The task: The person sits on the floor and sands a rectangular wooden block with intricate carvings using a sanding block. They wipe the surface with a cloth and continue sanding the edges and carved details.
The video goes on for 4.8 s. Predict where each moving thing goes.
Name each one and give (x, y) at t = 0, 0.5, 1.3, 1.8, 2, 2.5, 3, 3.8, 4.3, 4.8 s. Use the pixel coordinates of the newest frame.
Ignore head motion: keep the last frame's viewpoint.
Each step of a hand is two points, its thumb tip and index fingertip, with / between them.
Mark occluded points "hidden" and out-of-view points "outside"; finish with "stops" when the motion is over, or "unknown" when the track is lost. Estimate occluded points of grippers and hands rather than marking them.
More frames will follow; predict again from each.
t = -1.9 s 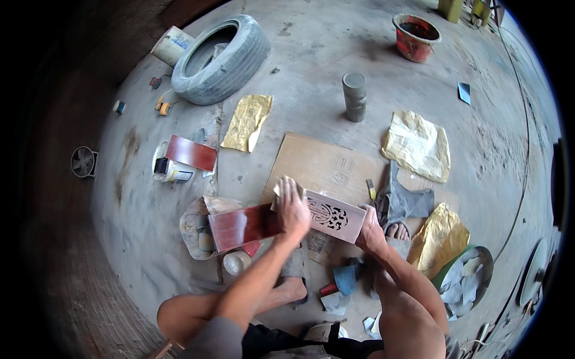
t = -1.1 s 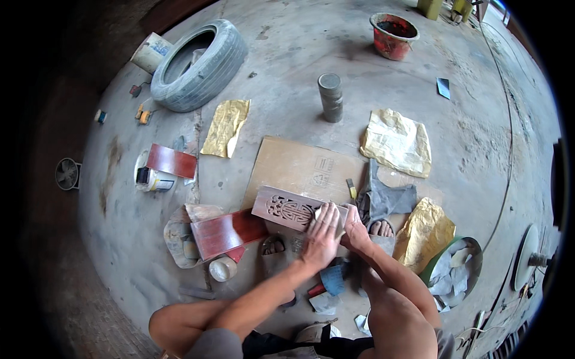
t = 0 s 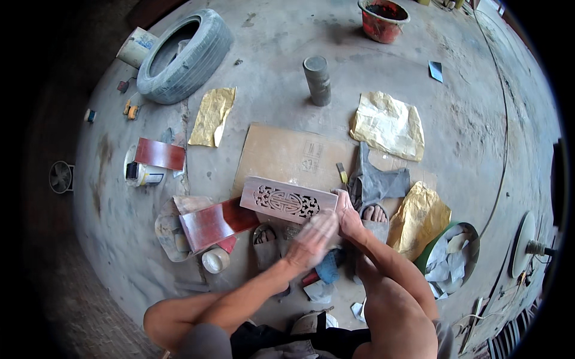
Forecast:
folded yellow-grey sandpaper: (319, 220) (278, 221) (258, 214) (255, 203) (268, 207) (242, 201) (273, 200) (284, 189) (300, 190) (239, 204)
left hand: (322, 242)/(329, 218) (305, 241)/(304, 216) (284, 218)/(269, 203) (281, 210)/(266, 193) (290, 211)/(272, 195) (275, 208)/(260, 191) (304, 215)/(288, 194) (302, 194)/(296, 184) (312, 205)/(309, 187) (257, 202)/(249, 188)

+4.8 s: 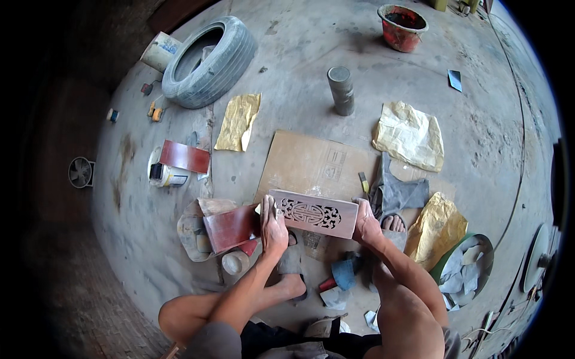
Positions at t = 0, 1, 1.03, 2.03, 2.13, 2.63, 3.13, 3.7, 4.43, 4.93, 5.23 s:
carved wooden box: (313, 214) (312, 214) (313, 214) (311, 213) (309, 212) (310, 211) (309, 212) (310, 214) (310, 214) (311, 209) (322, 184)
folded yellow-grey sandpaper: (261, 208) (281, 218) (290, 223) (325, 234) (306, 230) (309, 229) (334, 223) (259, 199) (270, 200) (268, 199) (290, 213)
left hand: (280, 207)/(273, 193) (303, 227)/(291, 210) (312, 232)/(301, 213) (341, 254)/(341, 230) (320, 252)/(322, 229) (322, 251)/(328, 228) (341, 244)/(351, 221) (282, 204)/(270, 189) (285, 215)/(284, 192) (279, 219)/(285, 198) (287, 216)/(291, 208)
right hand: (352, 219)/(358, 200) (352, 221)/(357, 202) (352, 221)/(357, 202) (361, 223)/(359, 200) (359, 221)/(356, 198) (359, 220)/(357, 201) (355, 221)/(356, 200) (356, 222)/(354, 200) (355, 223)/(354, 202) (353, 210)/(351, 192) (368, 178)/(365, 153)

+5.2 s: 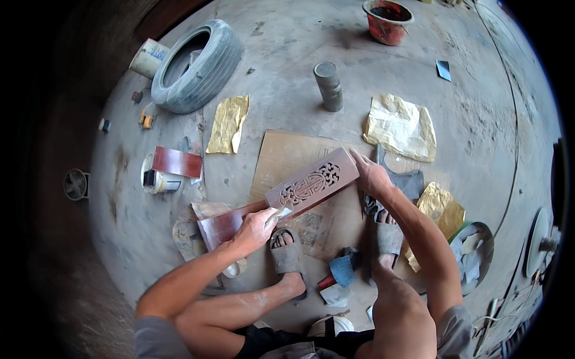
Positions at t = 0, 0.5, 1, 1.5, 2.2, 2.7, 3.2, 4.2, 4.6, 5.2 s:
carved wooden box: (311, 183) (314, 186) (314, 186) (318, 185) (325, 201) (328, 201) (325, 203) (330, 198) (334, 197) (326, 202)
folded yellow-grey sandpaper: (280, 214) (351, 256) (335, 255) (353, 243) (352, 207) (364, 177) (334, 201) (309, 228) (317, 225) (335, 215)
left hand: (277, 217)/(280, 209) (348, 263)/(349, 252) (332, 258)/(336, 248) (308, 211)/(274, 188) (318, 234)/(285, 211) (319, 236)/(288, 210) (318, 238)/(287, 212) (320, 235)/(290, 211) (319, 231)/(294, 209) (319, 234)/(289, 210)
right hand: (357, 173)/(352, 149) (345, 255)/(347, 245) (325, 246)/(326, 254) (351, 263)/(347, 249) (353, 218)/(344, 191) (357, 192)/(355, 168) (338, 206)/(316, 186) (316, 232)/(296, 210) (323, 231)/(306, 207) (340, 223)/(323, 202)

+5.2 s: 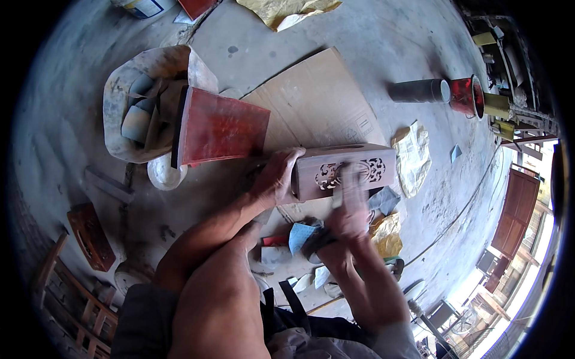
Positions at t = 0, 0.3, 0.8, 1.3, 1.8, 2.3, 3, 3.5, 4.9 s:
folded yellow-grey sandpaper: (341, 188) (291, 212) (392, 174) (385, 154) (303, 170) (313, 189) (310, 215) (308, 234) (308, 234)
left hand: (308, 193)/(302, 150) (305, 189)/(299, 149) (302, 194)/(301, 150) (302, 193)/(302, 150) (298, 193)/(299, 153) (305, 181)/(303, 151) (305, 193)/(301, 147) stops
right hand: (338, 198)/(343, 171) (298, 219)/(296, 187) (378, 175)/(395, 162) (370, 162)/(382, 143) (285, 194)/(288, 163) (303, 214)/(298, 187) (360, 221)/(365, 210) (323, 247)/(318, 246) (390, 173)/(400, 152)

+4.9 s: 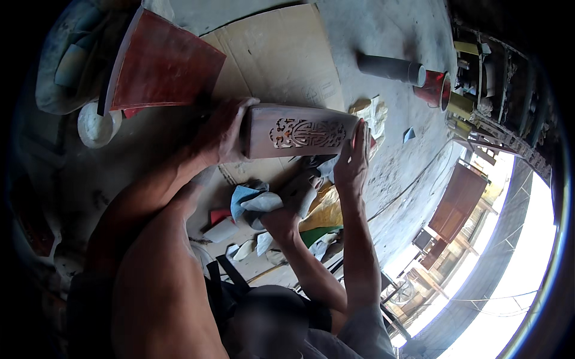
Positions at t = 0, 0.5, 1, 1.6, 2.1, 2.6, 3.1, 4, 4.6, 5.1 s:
red sandpaper: (369, 140) (346, 135) (354, 145) (338, 158) (255, 161) (283, 148) (340, 143) (297, 133) (279, 116) (271, 160)
right hand: (350, 141)/(364, 121) (320, 137)/(332, 119) (336, 138)/(351, 123) (319, 159)/(335, 139) (242, 186)/(237, 149) (271, 166)/(281, 135) (312, 153)/(327, 127) (286, 140)/(300, 113) (257, 139)/(264, 99) (250, 178)/(246, 147)

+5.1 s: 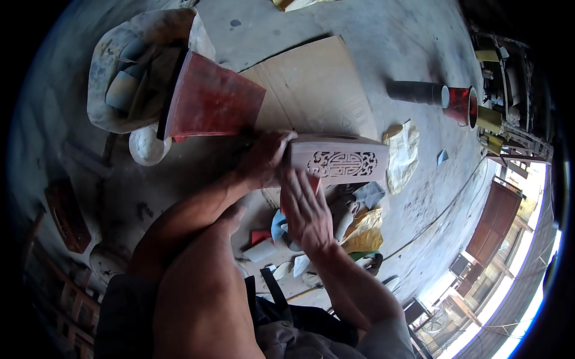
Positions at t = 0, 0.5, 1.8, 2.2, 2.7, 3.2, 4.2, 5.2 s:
red sandpaper: (309, 186) (390, 153) (332, 171) (323, 185) (300, 203) hidden hidden hidden
grey cloth: (368, 195) (368, 195) (368, 195) (368, 195) (368, 195) (368, 195) (379, 188) (366, 198)
left hand: (294, 172)/(296, 138) (289, 178)/(292, 132) (288, 179)/(291, 132) (290, 178)/(292, 132) (289, 179)/(291, 131) (294, 178)/(295, 134) (293, 179)/(289, 136) (290, 186)/(288, 136)
right hand: (290, 203)/(287, 174) (376, 156)/(384, 139) (328, 182)/(342, 158) (312, 194)/(322, 170) (292, 216)/(294, 190) (307, 217)/(314, 209) (382, 198)/(383, 196) (371, 207)/(374, 203)

